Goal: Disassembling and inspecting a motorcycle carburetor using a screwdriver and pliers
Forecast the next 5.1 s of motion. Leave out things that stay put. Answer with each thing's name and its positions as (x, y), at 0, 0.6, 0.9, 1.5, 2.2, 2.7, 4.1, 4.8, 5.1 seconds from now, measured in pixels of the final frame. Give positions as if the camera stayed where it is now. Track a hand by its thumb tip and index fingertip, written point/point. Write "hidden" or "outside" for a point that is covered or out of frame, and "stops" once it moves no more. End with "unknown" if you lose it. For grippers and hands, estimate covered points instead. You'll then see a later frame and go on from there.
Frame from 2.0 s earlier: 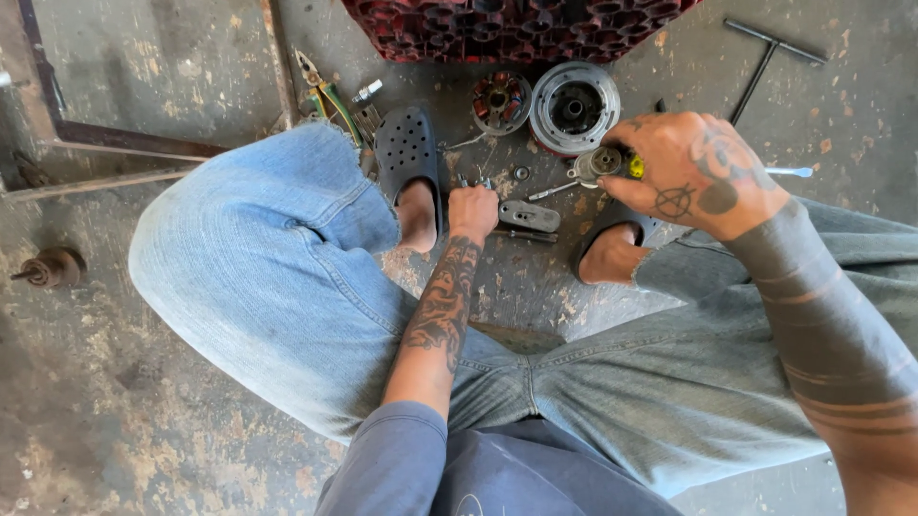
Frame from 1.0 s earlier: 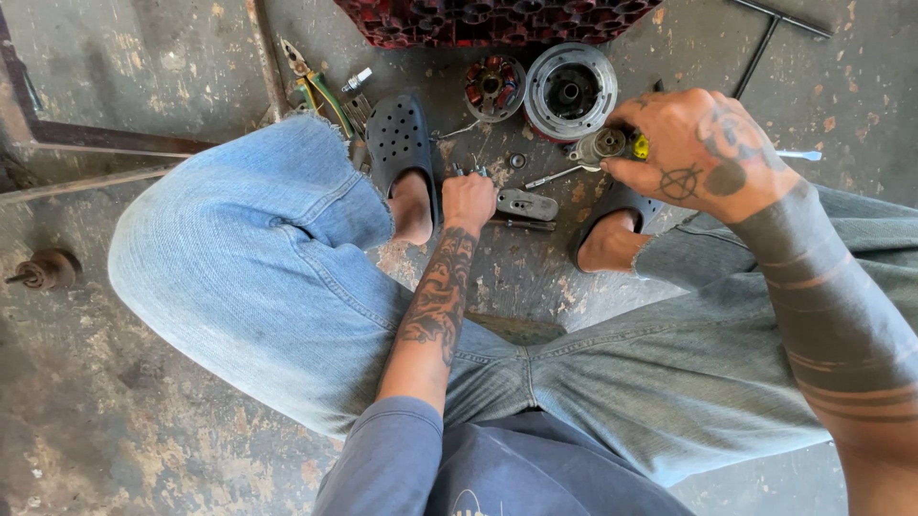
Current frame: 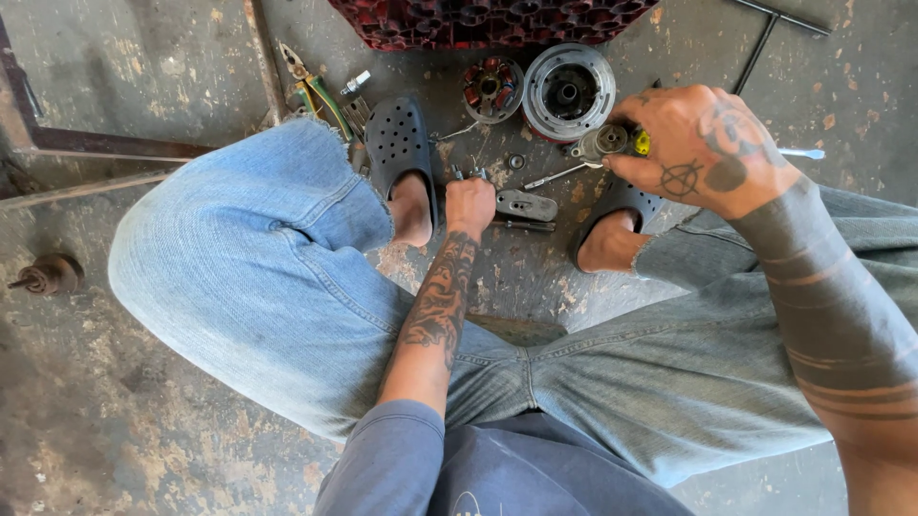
carburetor cover with white float: (604, 142) (614, 140) (633, 138) (633, 135) (601, 124) (646, 152) (498, 77) (440, 82) (348, 46)
yellow and black flathead screwdriver: (680, 146) (691, 144) (709, 148) (705, 147) (661, 123) (779, 237) (870, 63) (858, 100) (915, 179)
small round mesh fuel filter: (612, 139) (622, 136) (641, 135) (641, 133) (614, 117) hidden hidden hidden hidden
left hand: (481, 190)/(479, 196) (487, 197)/(486, 190) (476, 167)/(473, 170) (493, 167)/(487, 160) (533, 145)/(542, 130) (485, 132)/(583, 98) (426, 90)/(520, 27) (384, 61)/outside outside
right hand: (620, 161)/(620, 117) (632, 155)/(633, 113) (647, 159)/(657, 120) (637, 157)/(649, 120) (623, 152)/(628, 93) (712, 163)/(718, 75) outside outside unknown

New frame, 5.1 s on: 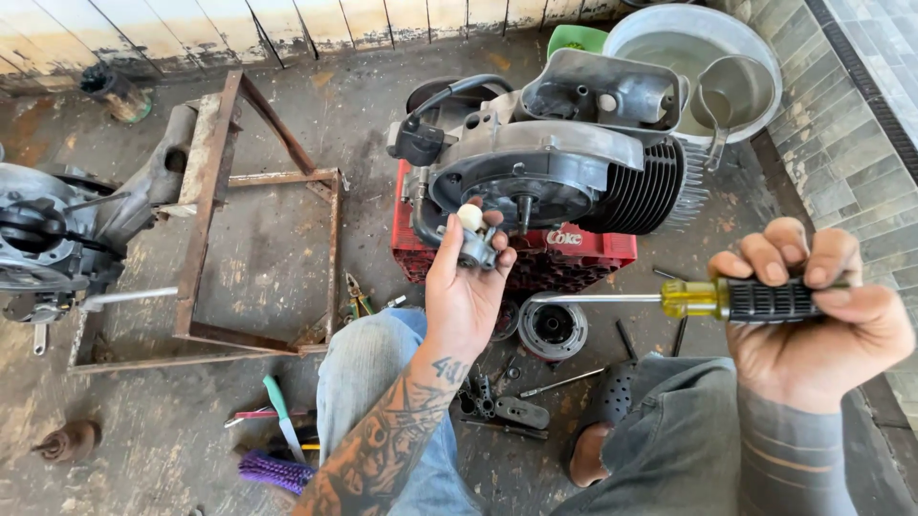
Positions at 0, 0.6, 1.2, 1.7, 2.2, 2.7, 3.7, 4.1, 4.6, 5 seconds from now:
carburetor cover with white float: (475, 241) (461, 243) (492, 240) (513, 250) (508, 247) (511, 254) (516, 257) (506, 254) stops
yellow and black flathead screwdriver: (691, 298) (585, 326) (687, 290) (654, 310) (622, 340) (608, 359) (609, 374) (602, 370) (580, 349) (580, 366)
small round mesh fuel filter: hidden hidden hidden (523, 272) (519, 255) (523, 264) (542, 276) hidden hidden hidden
left hand: (453, 222)/(477, 200) (440, 219)/(464, 208) (481, 259)/(497, 199) (521, 284)/(512, 219) (502, 259)/(516, 215) (493, 253)/(514, 214) (522, 274)/(519, 220) (525, 277)/(505, 222) (524, 278)/(492, 227) (532, 279)/(496, 233)
right hand: (827, 286)/(823, 282) (618, 342)/(600, 307) (684, 311)/(650, 279) (658, 322)/(625, 302) (628, 348)/(594, 342) (616, 368)/(576, 356) (610, 397)/(572, 328) (600, 395)/(563, 323) (570, 387)/(560, 321) (569, 392)/(557, 320)

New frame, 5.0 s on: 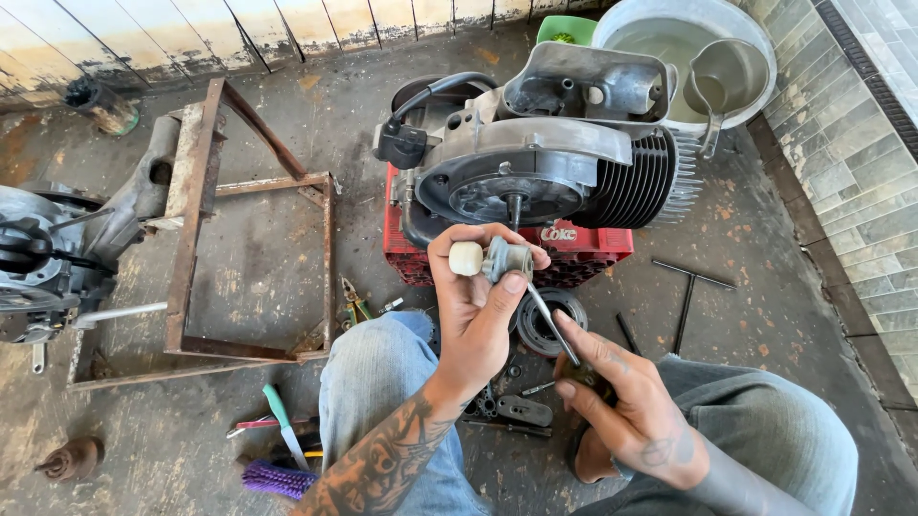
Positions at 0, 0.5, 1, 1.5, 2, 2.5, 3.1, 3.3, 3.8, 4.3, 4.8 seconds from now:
carburetor cover with white float: (493, 259) (500, 271) (496, 262) (512, 266) (516, 264) (514, 262) (420, 250) (409, 257) (394, 266) (377, 271) (388, 267)
yellow and black flathead screwdriver: (577, 365) (572, 371) (578, 351) (588, 362) (593, 366) (610, 353) (618, 326) (616, 342) (604, 328) (619, 312) (616, 294)
small round mesh fuel filter: hidden hidden (526, 275) (538, 282) (542, 281) (560, 310) hidden hidden hidden hidden hidden
left hand: (523, 280)/(484, 233) (526, 291)/(486, 243) (507, 281)/(489, 232) (515, 282)/(507, 235) (522, 281)/(509, 234) (530, 278)/(511, 235) (405, 239)/(413, 235) (392, 250)/(412, 241) (376, 258)/(397, 244) (359, 263)/(379, 248) (370, 259)/(391, 253)
right hand: (567, 392)/(552, 319) (554, 394)/(555, 325) (565, 375)/(568, 317) (568, 378)/(569, 316) (578, 384)/(565, 321) (593, 367)/(581, 317) (607, 340)/(602, 297) (611, 350)/(598, 310) (602, 338)/(589, 301) (608, 288)/(607, 240) (615, 270)/(606, 223)

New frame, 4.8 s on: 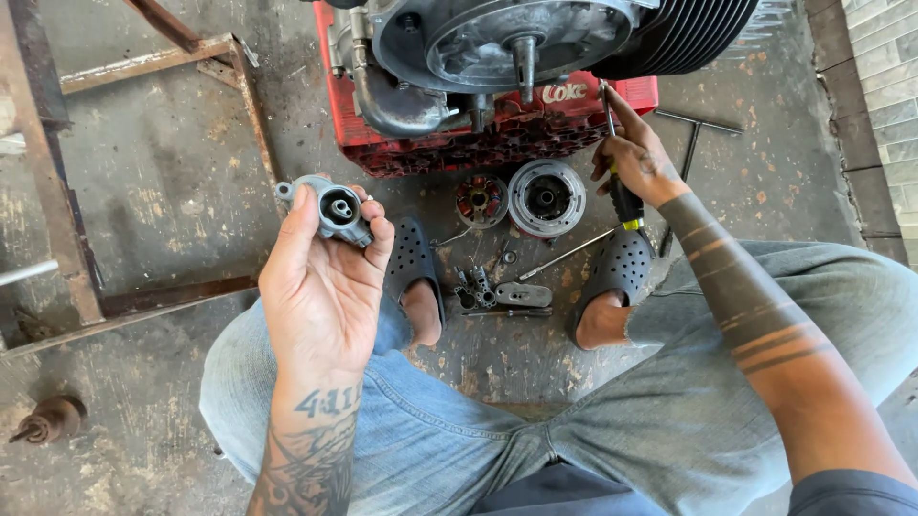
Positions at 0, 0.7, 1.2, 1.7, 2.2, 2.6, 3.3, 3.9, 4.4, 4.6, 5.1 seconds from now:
carburetor cover with white float: (330, 208) (376, 184) (394, 180) (400, 184) (528, 194) (614, 221) (604, 218) (635, 245) (613, 259) (607, 258) (597, 245)
yellow and black flathead screwdriver: (618, 179) (633, 190) (630, 181) (634, 186) (689, 245) (705, 272) (717, 296) (723, 288) (739, 272) (736, 276) (760, 281)
small round mesh fuel filter: hidden hidden hidden (603, 91) (625, 112) stops
left hand: (298, 201)/(329, 183) (348, 174)/(371, 163) (367, 169)/(387, 155) (374, 168)/(394, 156) (509, 212)/(525, 163) (628, 262)/(606, 189) (633, 246)/(599, 194) (649, 270)/(625, 236) (632, 269)/(642, 241) (620, 255)/(633, 237) (605, 253)/(612, 230)
right hand: (617, 149)/(604, 85) (618, 170)/(623, 100) (614, 160)/(613, 88) (631, 144)/(618, 80) (671, 194)/(650, 134) (654, 285)/(643, 220) (710, 252)/(704, 224) (718, 243)/(702, 205) (714, 256)/(682, 231) (708, 258)/(674, 223) (690, 268)/(654, 246)

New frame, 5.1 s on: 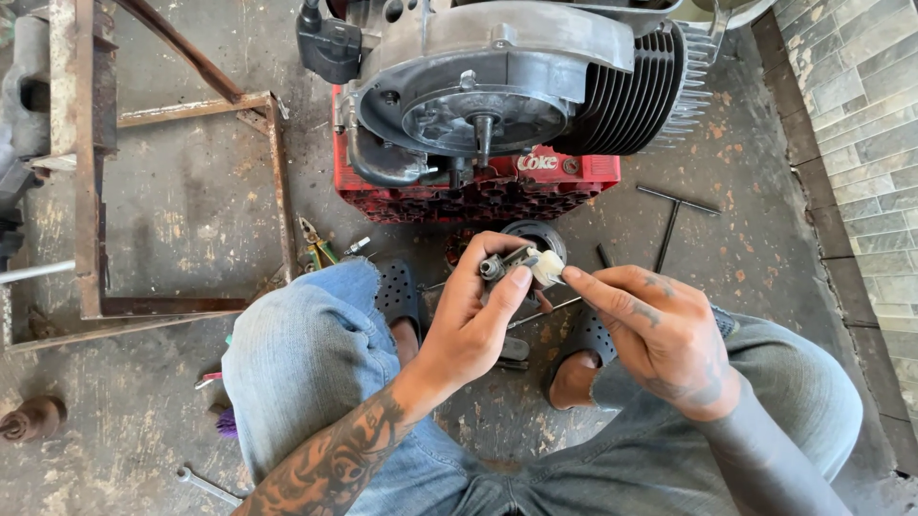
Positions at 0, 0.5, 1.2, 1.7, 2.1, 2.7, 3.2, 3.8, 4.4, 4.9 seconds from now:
carburetor cover with white float: (522, 267) (527, 273) (527, 273) (527, 274) (526, 272) (530, 278) (531, 280) (527, 278) (527, 283) (524, 293)
yellow and black flathead screwdriver: (654, 307) (663, 309) (666, 315) (679, 324) (663, 320) (680, 326) (687, 334) (678, 327) (681, 334) (677, 348)
left hand: (526, 272)/(538, 256) (532, 283)/(542, 252) (535, 283)/(543, 248) (531, 295)/(537, 249) (531, 291)/(519, 240) (536, 296)/(521, 245) (534, 297)/(527, 243) (531, 296)/(524, 243) (549, 308)/(518, 245) (550, 310)/(520, 266)
right hand: (600, 293)/(569, 271) (602, 296)/(568, 279) (601, 296)/(567, 281) (601, 324)/(571, 278) (599, 304)/(575, 269) (607, 326)/(578, 288) (618, 323)/(584, 289) (600, 317)/(570, 279) (600, 328)/(575, 287) (575, 342)/(572, 296)

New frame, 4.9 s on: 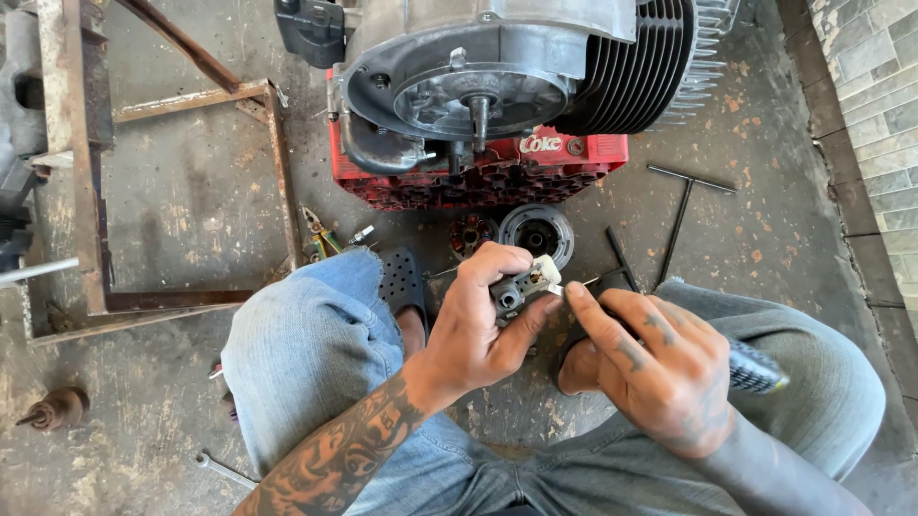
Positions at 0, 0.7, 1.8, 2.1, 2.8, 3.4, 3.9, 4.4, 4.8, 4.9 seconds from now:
carburetor cover with white float: (525, 287) (539, 307) (387, 259) (364, 236) (33, 378) (139, 397) (155, 384) outside (42, 484) (70, 488)
yellow and black flathead screwdriver: (687, 344) (682, 302) (614, 284) (604, 325) (582, 335) stops
green and yellow handled pliers: (320, 235) (320, 235) (320, 235) (320, 235) (320, 235) (320, 235) (171, 230) (146, 312) (477, 442) (521, 469)
left hand: (552, 303)/(520, 258) (560, 328)/(529, 345) (407, 279)/(358, 235) (375, 263)/(351, 208) (48, 403)/(0, 349) (143, 410)/(121, 383) (160, 400)/(133, 372) outside outside outside
right hand: (579, 336)/(576, 289) (597, 329)/(593, 318) (594, 292)/(586, 280) (580, 327)/(562, 315) (508, 281)/(506, 267) (339, 268)/(348, 251) (325, 249)/(334, 248) (381, 304)/(342, 279) (566, 443)/(542, 397) (585, 484)/(575, 451)

